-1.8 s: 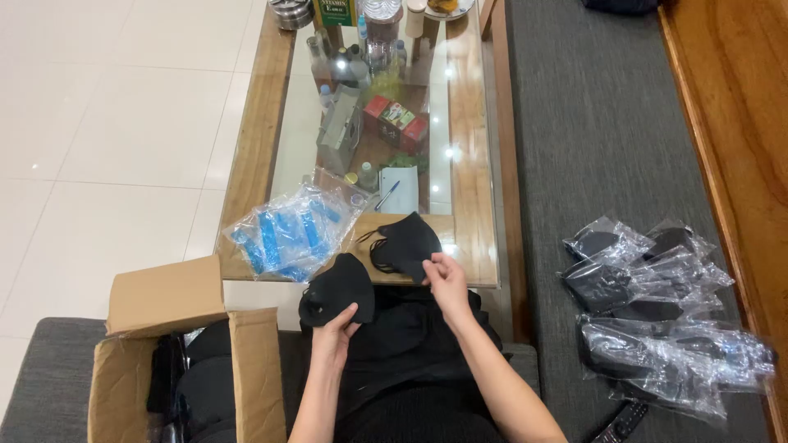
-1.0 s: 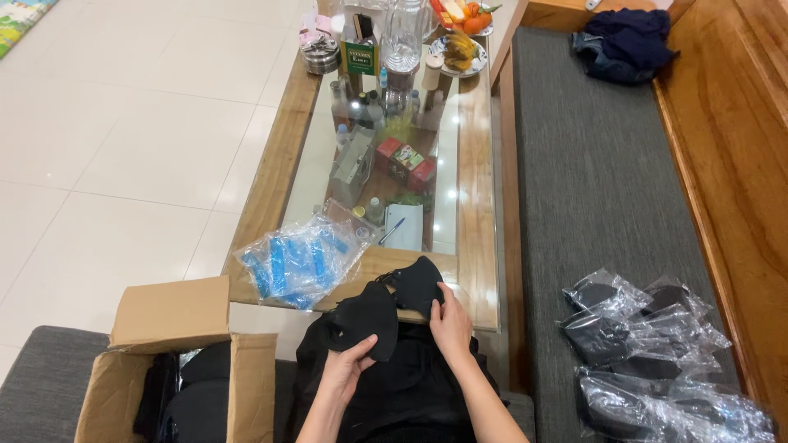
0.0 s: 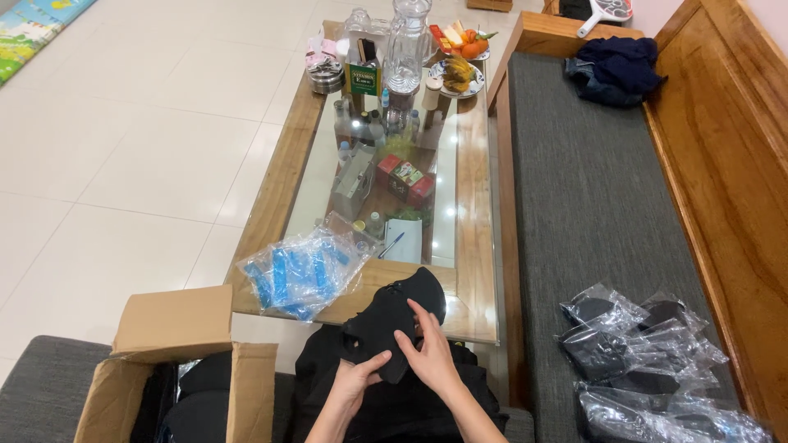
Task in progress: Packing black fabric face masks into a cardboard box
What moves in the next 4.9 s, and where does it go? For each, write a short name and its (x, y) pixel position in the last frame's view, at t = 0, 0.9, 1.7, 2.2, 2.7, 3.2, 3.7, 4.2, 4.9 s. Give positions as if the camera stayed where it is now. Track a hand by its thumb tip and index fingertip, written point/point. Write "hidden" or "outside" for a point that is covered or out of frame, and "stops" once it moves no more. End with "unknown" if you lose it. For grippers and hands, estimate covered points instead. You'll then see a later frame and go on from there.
stack of black face masks: (378, 332) (365, 344) (336, 334) (350, 333) (363, 334) (370, 335) (376, 338) (375, 350) (369, 335)
black face mask: hidden (366, 327) (413, 289) stops
left hand: (389, 352)/(375, 329) (383, 350)/(373, 331) (351, 350)/(334, 331) (365, 348)/(351, 330) (376, 350)/(361, 331) (380, 348)/(369, 331) (386, 357)/(372, 332) (391, 365)/(382, 344) (380, 354)/(370, 335)
right hand: (398, 334)/(408, 301) (391, 338)/(393, 327) (429, 308)/(431, 304) (437, 311)/(444, 291) (434, 311)/(437, 294) (409, 316)/(413, 296) (395, 333)/(406, 298) (398, 326)/(398, 320) (391, 343)/(391, 336)

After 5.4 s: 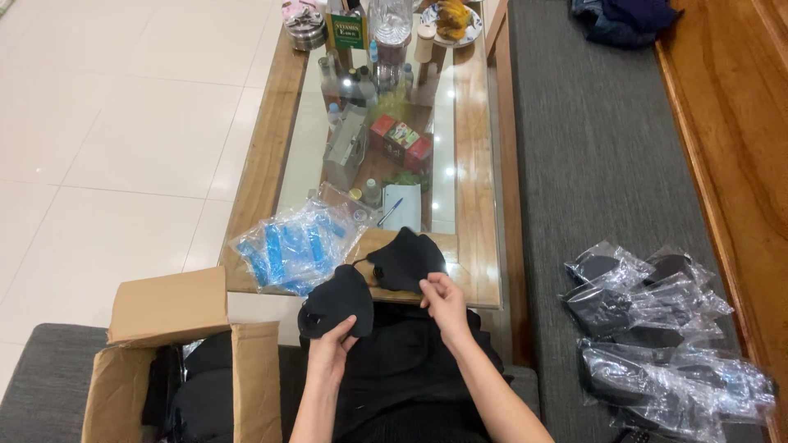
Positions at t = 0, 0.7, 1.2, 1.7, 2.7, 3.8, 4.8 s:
stack of black face masks: (337, 304) (352, 303) (360, 304) (370, 308) (374, 318) (342, 306) (362, 305)
black face mask: hidden hidden hidden hidden hidden (390, 266) (415, 262)
left hand: (353, 318)/(338, 301) (367, 322)/(352, 302) (374, 322)/(360, 303) (381, 323)/(368, 303) (390, 333)/(379, 313) (358, 321)/(340, 303) (376, 324)/(360, 302)
right hand: (422, 282)/(422, 280) (431, 281)/(436, 263) (432, 282)/(433, 263) (423, 282)/(426, 265) (398, 297)/(396, 290) (414, 279)/(416, 275) (434, 277)/(437, 262)

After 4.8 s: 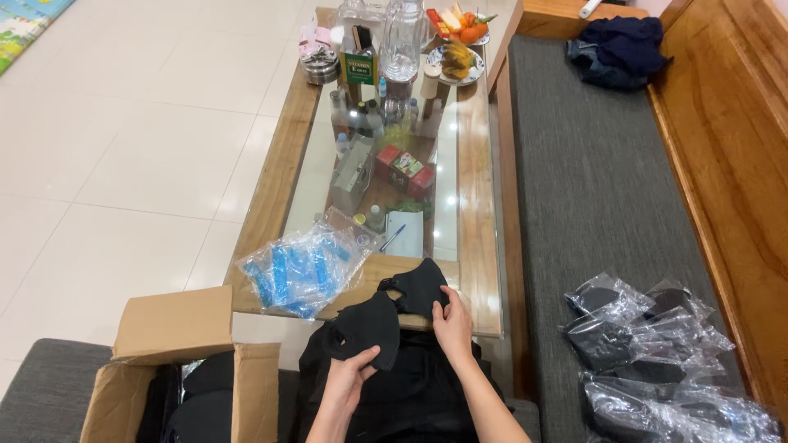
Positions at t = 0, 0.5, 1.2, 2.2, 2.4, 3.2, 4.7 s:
stack of black face masks: (366, 329) (380, 330) (376, 341) (360, 326) (342, 332) (357, 326) (378, 332)
black face mask: hidden hidden hidden (363, 334) (394, 301) (419, 281) (428, 275)
left hand: (379, 348)/(363, 326) (391, 346)/(377, 324) (394, 353)/(386, 334) (381, 343)/(370, 327) (362, 341)/(347, 324) (371, 344)/(357, 324) (389, 351)/(378, 327)
right hand: (437, 303)/(440, 288) (400, 328)/(407, 296) (404, 320)/(398, 313) (396, 325)/(389, 320) (412, 313)/(414, 310) (438, 302)/(447, 285) (399, 327)/(411, 292)

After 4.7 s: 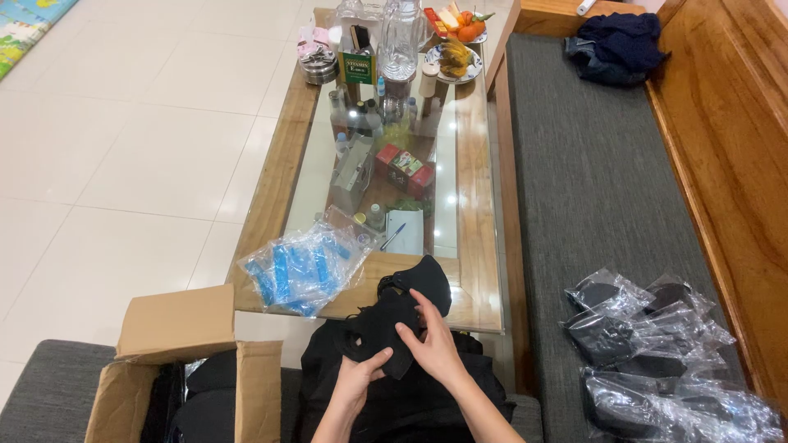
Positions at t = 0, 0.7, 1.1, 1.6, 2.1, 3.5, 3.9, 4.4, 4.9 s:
stack of black face masks: (379, 332) (376, 338) (371, 324) (338, 328) (347, 326) (367, 325) (375, 325) (383, 330) (381, 342)
black face mask: hidden hidden (364, 325) (409, 282) (405, 280) (419, 282) stops
left hand: (390, 350)/(379, 327) (392, 349)/(386, 334) (385, 345)/(375, 324) (353, 343)/(334, 328) (361, 341)/(343, 324) (377, 338)/(365, 321) (384, 337)/(372, 319) (391, 348)/(381, 325) (395, 354)/(389, 336)
right hand: (400, 327)/(411, 292) (402, 325)/(403, 314) (394, 335)/(393, 325) (425, 303)/(427, 300) (424, 300)/(426, 289) (439, 301)/(440, 284) (411, 309)/(417, 286) (401, 325)/(410, 290) (404, 312)/(402, 303)

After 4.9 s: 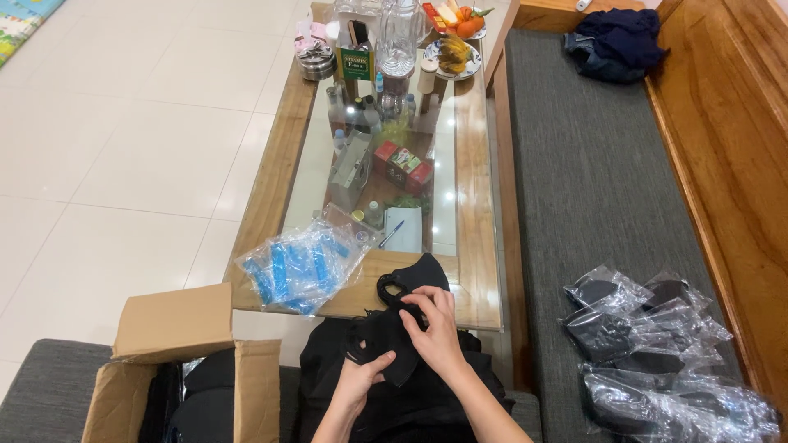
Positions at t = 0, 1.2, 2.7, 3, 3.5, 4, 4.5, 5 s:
stack of black face masks: (380, 342) (378, 342) (344, 324) (353, 322) (364, 325) (379, 322) (383, 330) (382, 342)
left hand: (394, 353)/(388, 336) (392, 350)/(387, 334) (360, 339)/(342, 324) (367, 338)/(350, 327) (374, 340)/(362, 324) (387, 336)/(377, 320) (391, 344)/(381, 321) (395, 354)/(390, 344)
right hand: (403, 312)/(401, 303) (397, 317)/(399, 313) (436, 292)/(440, 286) (436, 295)/(444, 276) (435, 294)/(438, 278) (398, 322)/(407, 289) (401, 323)/(411, 290) (405, 312)/(403, 308)

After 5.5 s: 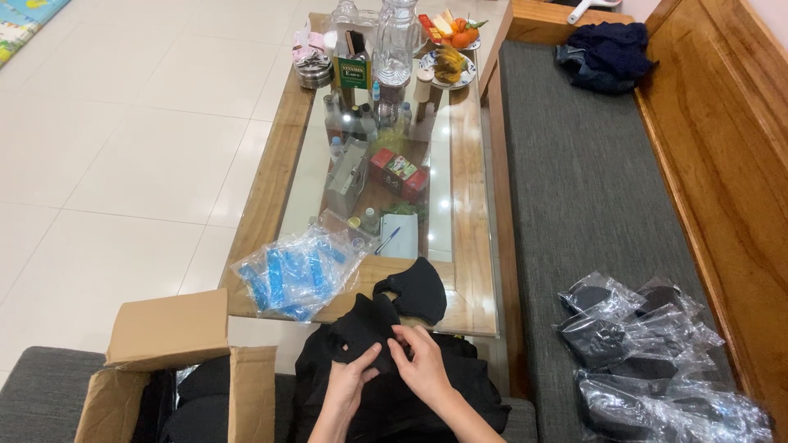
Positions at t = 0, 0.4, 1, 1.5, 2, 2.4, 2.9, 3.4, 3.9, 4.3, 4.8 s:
stack of black face masks: (372, 330) (365, 326) (337, 331) (353, 332) (366, 333) (375, 331) (380, 343) (380, 346) (376, 346) (371, 340) (365, 335)
black face mask: (364, 329) (367, 348) (412, 286) stops
left hand: (379, 347)/(369, 334) (376, 352)/(363, 334) (353, 346)/(332, 330) (365, 350)/(348, 332) (375, 349)/(360, 330) (383, 347)/(371, 328) (391, 358)/(384, 336) (391, 360)/(383, 340) (388, 357)/(381, 339) (385, 350)/(376, 333) (384, 352)/(372, 336)
right hand: (391, 341)/(390, 329) (394, 328)/(386, 324) (434, 301)/(435, 295) (434, 304)/(435, 287) (434, 301)/(434, 286) (394, 329)/(398, 301) (400, 316)/(400, 289) (399, 317)/(398, 305) (396, 326)/(397, 314) (392, 334)/(393, 323) (391, 334)/(391, 326)

